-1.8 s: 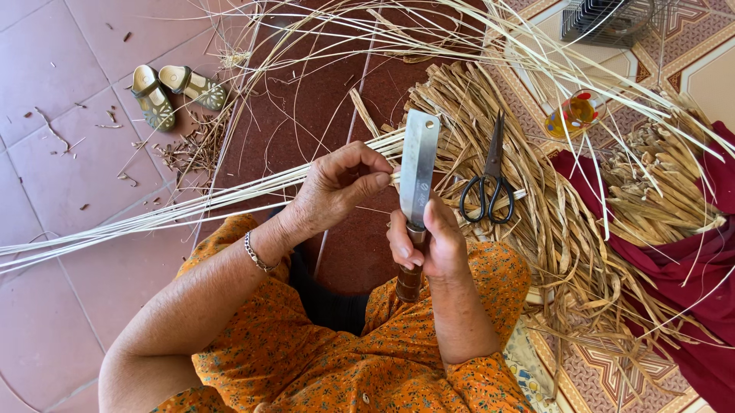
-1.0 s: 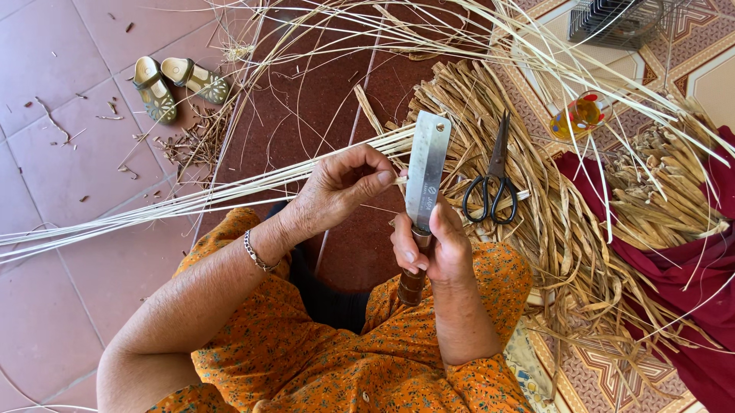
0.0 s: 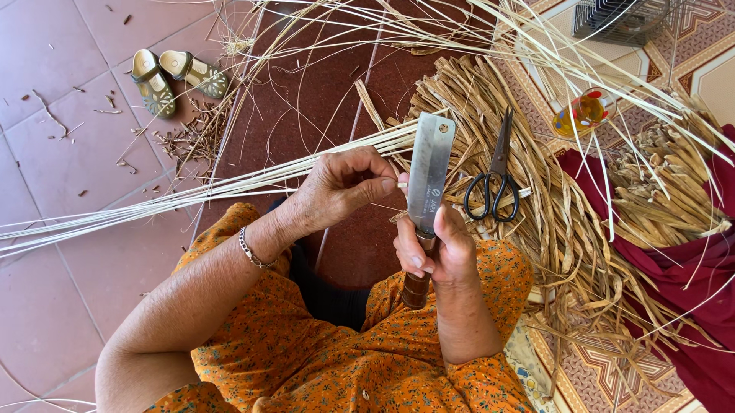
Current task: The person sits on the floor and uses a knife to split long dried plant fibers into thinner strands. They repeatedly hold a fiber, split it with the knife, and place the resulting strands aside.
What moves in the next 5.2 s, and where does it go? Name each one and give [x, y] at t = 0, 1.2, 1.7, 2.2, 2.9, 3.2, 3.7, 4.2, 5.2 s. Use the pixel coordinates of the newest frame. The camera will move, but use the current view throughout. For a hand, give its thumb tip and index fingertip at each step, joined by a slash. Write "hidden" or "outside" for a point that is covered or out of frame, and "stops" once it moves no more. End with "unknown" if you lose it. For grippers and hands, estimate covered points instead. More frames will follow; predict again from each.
wooden-handled steel knife: [424, 206] [421, 210] [417, 203] [423, 205] [433, 197] [429, 194] [413, 202] [417, 178] [477, 177]
long pale fiber strip: [400, 185] [398, 190] [398, 189] [398, 194] [398, 187] [399, 184] [403, 194] [394, 169] [387, 155]
left hand: [389, 187]/[392, 184] [393, 193]/[389, 191] [394, 192]/[388, 189] [390, 194]/[380, 192] [389, 192]/[384, 187] [388, 189]/[384, 186] [390, 216]/[422, 181] [379, 167]/[381, 168] [359, 166]/[357, 163]
right hand: [446, 208]/[402, 177] [441, 218]/[402, 185] [439, 206]/[400, 183] [441, 204]/[395, 190] [448, 197]/[402, 182] [448, 193]/[402, 184] [435, 194]/[405, 193] [434, 170]/[411, 176] [497, 177]/[457, 158]

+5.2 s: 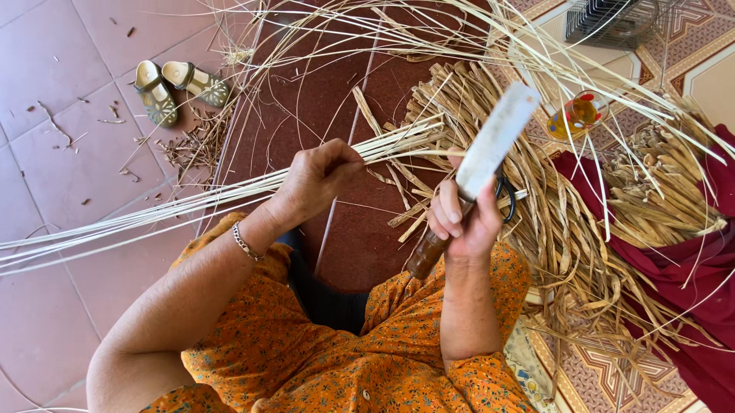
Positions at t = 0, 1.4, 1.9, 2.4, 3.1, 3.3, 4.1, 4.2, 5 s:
wooden-handled steel knife: [473, 178] [408, 187] [443, 173] [526, 170] [399, 186] [398, 189] [457, 171] [468, 171] [407, 186]
long pale fiber strip: [385, 157] [317, 106] [200, 103] [188, 78] [452, 55] [487, 124] [274, 103] [260, 101] [325, 76]
left hand: [358, 169]/[355, 166] [329, 132]/[339, 142] outside/[6, 76] outside outside [438, 118]/[423, 17] [172, 66]/[202, 80] [111, 65]/[145, 75] [190, 18]/[234, 39]
right hand: [493, 177]/[453, 159] [422, 169]/[388, 170] [460, 156]/[429, 152] [545, 158]/[520, 143] [414, 169]/[389, 169] [413, 171]/[390, 173] [474, 158]/[441, 145] [486, 157]/[455, 143] [424, 175]/[387, 160]

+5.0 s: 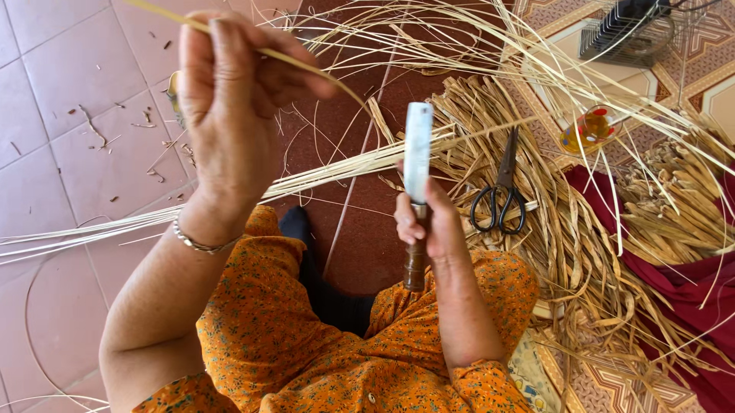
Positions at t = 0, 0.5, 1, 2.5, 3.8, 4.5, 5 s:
wooden-handled steel knife: [417, 192] [381, 205] [388, 217] [454, 171] [416, 195] [450, 316] [474, 379]
long pale fiber strip: [339, 84] [400, 76] [423, 174] [249, 131] [431, 157] [357, 309] [334, 372]
split pale fiber strand: hidden hidden hidden hidden [593, 65] [392, 366] [294, 381]
left hand: [217, 29]/[255, 48] [353, 44]/[374, 49] [411, 184]/[406, 182] [58, 110]/[110, 121] [395, 167]/[388, 132] [320, 313]/[316, 287] [285, 339]/[289, 318]
right hand: [434, 181]/[398, 167] [393, 190]/[367, 186] [394, 194]/[382, 210] [470, 168]/[433, 151] [437, 186]/[402, 178] [467, 335]/[420, 342] [489, 382]/outside

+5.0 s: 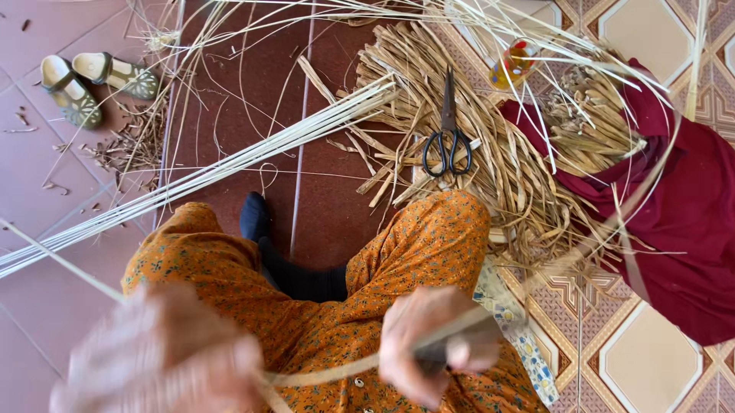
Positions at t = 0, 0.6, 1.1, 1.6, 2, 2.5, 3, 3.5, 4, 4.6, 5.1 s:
wooden-handled steel knife: [450, 342] [489, 156] [485, 108] [433, 160] [312, 152] [341, 139] [361, 137] [369, 137] [346, 144] [346, 185] [387, 216]
long pale fiber strip: [316, 376] [340, 204] [329, 136] [337, 127] [343, 140] [307, 137] [309, 136] [310, 133] [304, 117] [393, 151] [665, 385]
split pale fiber strand: [276, 399] [353, 312] [342, 290] [355, 283] [365, 290] [362, 284] [359, 280] [356, 278] [452, 270] [486, 265] [435, 298]
left hand: [255, 359]/[255, 336] [271, 211]/[246, 202] [246, 161]/[229, 163] [274, 145]/[252, 152] [291, 150]/[273, 157] [266, 146]/[251, 148] [259, 146]/[244, 150] [259, 149]/[244, 149] [265, 133]/[253, 141] [309, 173]/[289, 180] [339, 409]/[303, 392]
right hand: [465, 341]/[427, 383] [511, 154]/[469, 128] [508, 97]/[476, 79] [453, 170]/[399, 126] [327, 150]/[292, 145] [356, 128]/[323, 128] [369, 118]/[343, 121] [376, 118]/[354, 120] [357, 131]/[324, 130] [369, 176]/[319, 170] outside

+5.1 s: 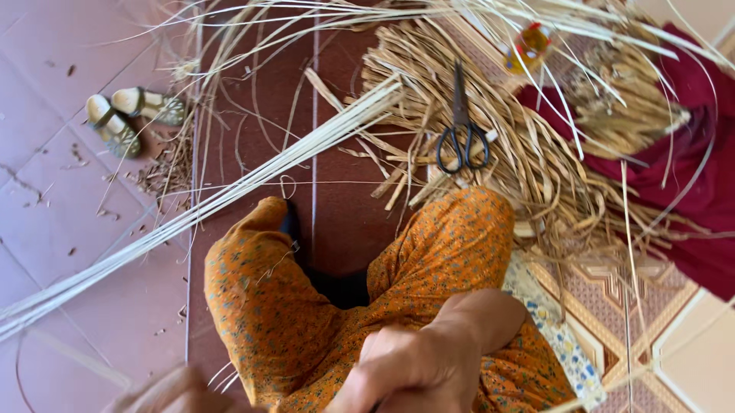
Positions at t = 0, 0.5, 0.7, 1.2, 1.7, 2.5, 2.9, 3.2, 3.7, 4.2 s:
wooden-handled steel knife: [374, 211] [428, 253] [449, 197] [429, 134] [427, 125] [430, 120] [363, 171] [356, 177] [385, 179] [432, 140]
long pale fiber strip: [643, 367] [490, 226] [370, 217] [339, 159] [333, 147] [340, 134] [335, 178] [334, 185] [364, 146] [391, 134]
split pale fiber strand: [425, 288] [344, 339] [349, 325] [347, 311] [355, 303] [344, 292] [367, 277] [309, 256] hidden hidden
left hand: [318, 399]/[284, 384] [243, 266]/[212, 264] [271, 241]/[238, 245] [263, 201]/[253, 198] [252, 186]/[248, 184] [231, 201]/[224, 198] [181, 188]/[183, 181] [90, 220]/[99, 211] [80, 244]/[65, 240] [306, 191]/[300, 172]
right hand: outside [451, 266]/[386, 258] [473, 211]/[415, 195] [449, 124]/[408, 116] [443, 106]/[412, 101] [436, 105]/[413, 106] [364, 170]/[354, 163] [357, 186]/[346, 166] [368, 168]/[362, 150] [447, 128]/[423, 121]

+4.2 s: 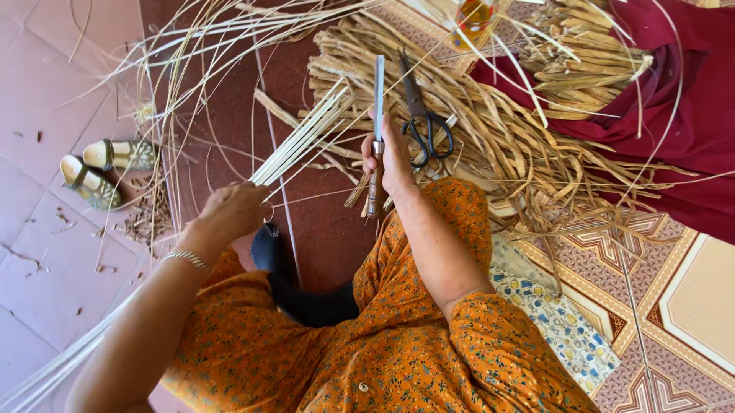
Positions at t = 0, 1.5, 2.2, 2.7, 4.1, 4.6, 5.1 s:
wooden-handled steel knife: [378, 132] [397, 124] [304, 217] [316, 211] [338, 169] [328, 175] [334, 176]
long pale fiber strip: hidden hidden [217, 191] [196, 80] [287, 212] [290, 217] [293, 213]
left hand: [273, 211]/[266, 193] [63, 296]/[52, 296] [260, 81]/[234, 34] [198, 117]/[201, 105] [273, 222]/[274, 206] [276, 222]/[282, 213] [280, 222]/[291, 211]
right hand: [386, 118]/[367, 115] [414, 106]/[373, 103] [299, 195]/[275, 207] [301, 209]/[279, 192] [326, 192]/[313, 200] [322, 190]/[308, 203] [315, 203]/[297, 200]

